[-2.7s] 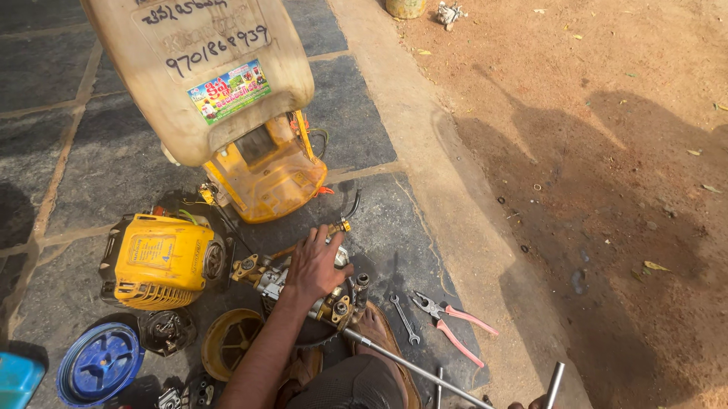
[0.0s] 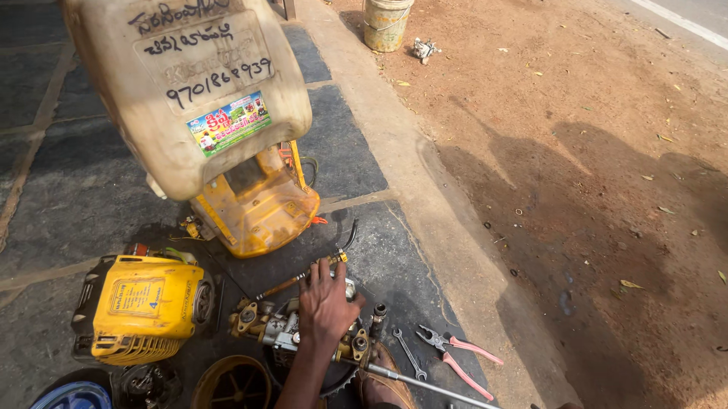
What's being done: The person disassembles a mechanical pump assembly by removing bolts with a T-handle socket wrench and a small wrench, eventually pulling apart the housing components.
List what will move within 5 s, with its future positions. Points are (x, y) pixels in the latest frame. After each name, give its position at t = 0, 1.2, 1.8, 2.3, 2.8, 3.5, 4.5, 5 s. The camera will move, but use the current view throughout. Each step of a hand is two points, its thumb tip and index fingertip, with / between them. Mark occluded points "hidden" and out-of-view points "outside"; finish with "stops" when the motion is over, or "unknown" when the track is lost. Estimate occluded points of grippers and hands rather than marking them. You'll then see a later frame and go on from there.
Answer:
long steel T-handle socket wrench: (455, 396) (503, 408) outside (477, 386) (483, 383) (488, 395) stops
left hand: (363, 301)/(336, 264) (365, 292)/(341, 255) (358, 286)/(335, 242) (357, 287)/(335, 247) (357, 287)/(335, 255) (356, 287)/(331, 256) (358, 290)/(330, 248) (372, 293)/(342, 248)
right hand: (520, 388)/(521, 400) outside outside outside/(564, 389) (552, 408)/(555, 391) (601, 396)/(590, 408) outside/(570, 388) unknown

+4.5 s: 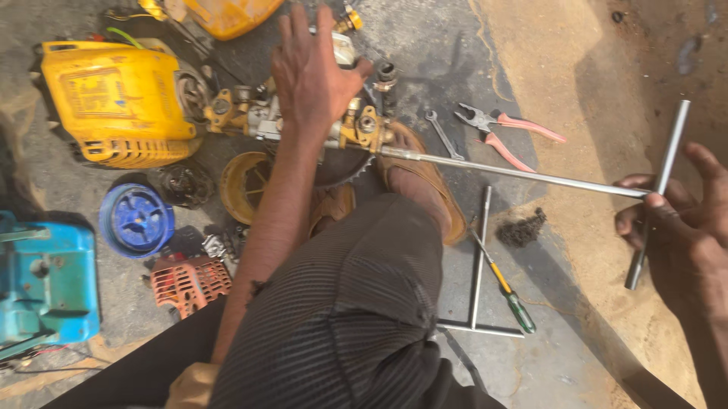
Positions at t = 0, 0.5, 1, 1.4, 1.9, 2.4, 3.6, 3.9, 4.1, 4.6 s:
long steel T-handle socket wrench: (532, 177) (537, 172) (542, 166) (557, 170) (526, 171) (534, 167) (525, 157) (532, 153) (530, 148) (530, 155)
silver and brass pump assembly: (290, 116) (308, 111) (306, 109) (293, 111) (288, 112) stops
left hand: (372, 62)/outside (387, 61)/outside (385, 60)/outside (375, 66)/(326, 6) (368, 67)/(323, 10) (368, 68)/(322, 13) (367, 68)/(323, 17) (369, 64)/(323, 6) stops

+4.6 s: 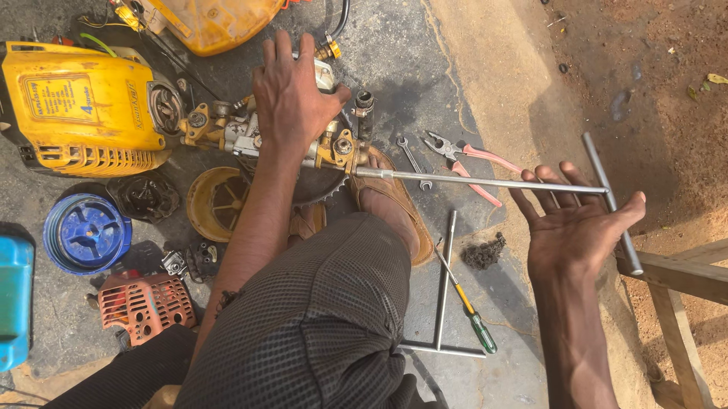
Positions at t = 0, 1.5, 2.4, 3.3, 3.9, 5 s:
long steel T-handle socket wrench: (491, 183) (480, 186) (533, 189) (489, 156) (485, 153) (472, 177)
silver and brass pump assembly: (264, 128) (263, 129) (266, 131) (266, 130) (265, 130) (252, 137)
left hand: (349, 89)/(306, 33) (352, 87)/(303, 26) (354, 85)/(307, 23) (351, 84)/(305, 26) (349, 86)/(304, 28) (331, 92)/(294, 35)
right hand: (644, 197)/(570, 174) (564, 182)/(559, 187) (638, 195)/(636, 217) (594, 160)/(565, 159) (600, 136)/(608, 133) (542, 189)/(585, 162)

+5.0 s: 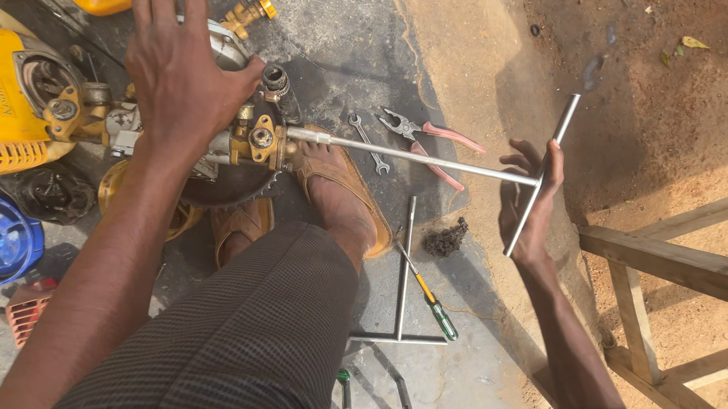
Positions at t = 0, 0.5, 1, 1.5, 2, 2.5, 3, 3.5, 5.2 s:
long steel T-handle socket wrench: (430, 160) (433, 151) (452, 161) (433, 186) (438, 171) (436, 165) (431, 168) (432, 174) (469, 213)
silver and brass pump assembly: (159, 123) (164, 122) (168, 121) (162, 118) (165, 115) (178, 114) stops
left hand: (260, 64)/outside (271, 65)/outside (277, 66)/outside (276, 82)/outside (278, 77)/(230, 6) (297, 17)/outside (474, 191)/(472, 189) (470, 199)/(465, 194) (483, 238)/(486, 222)
right hand: (504, 172)/(549, 145) (552, 156)/(546, 138) (512, 184)/(514, 200) (515, 208)/(500, 196) (555, 197)/(552, 151) (542, 218)/(506, 209) (555, 197)/(559, 158) (550, 260)/(520, 253) (510, 268)/(502, 233)

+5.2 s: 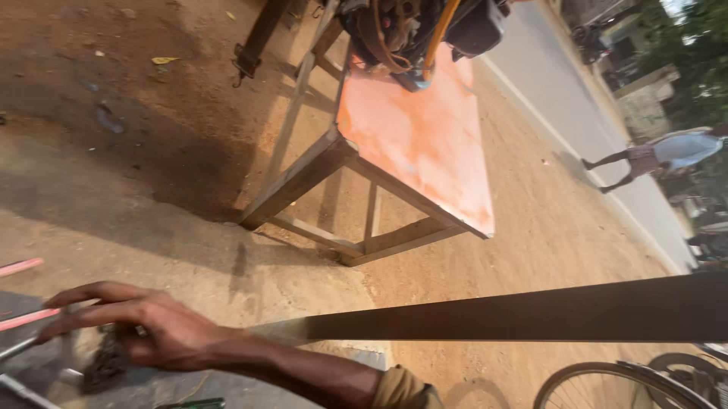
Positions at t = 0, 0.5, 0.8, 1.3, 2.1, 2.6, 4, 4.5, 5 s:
long steel T-handle socket wrench: (11, 352) outside outside outside outside outside (142, 310) (168, 349) (155, 362)
left hand: (74, 346)/(71, 328) outside outside outside outside outside outside outside outside
right hand: (128, 339)/(66, 331) (136, 274)/(127, 283) (178, 288)/(136, 301) (169, 265)/(168, 297) (170, 275)/(166, 275) (150, 289)/(159, 293) (223, 281)/(215, 281) (231, 326)/(223, 328) (216, 354)/(224, 340)

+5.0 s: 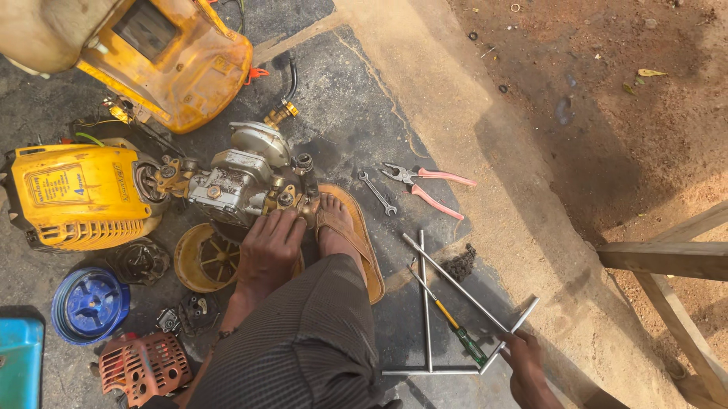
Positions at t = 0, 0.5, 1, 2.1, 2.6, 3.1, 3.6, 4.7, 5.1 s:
right hand: (501, 328)/(510, 325) (328, 209)/(324, 215) (327, 209)/(321, 208) (328, 206)/(321, 207) (327, 203)/(323, 203) (329, 201)/(324, 208) (330, 198)/(329, 199) (319, 198)/(323, 207) (325, 196)/(322, 214)

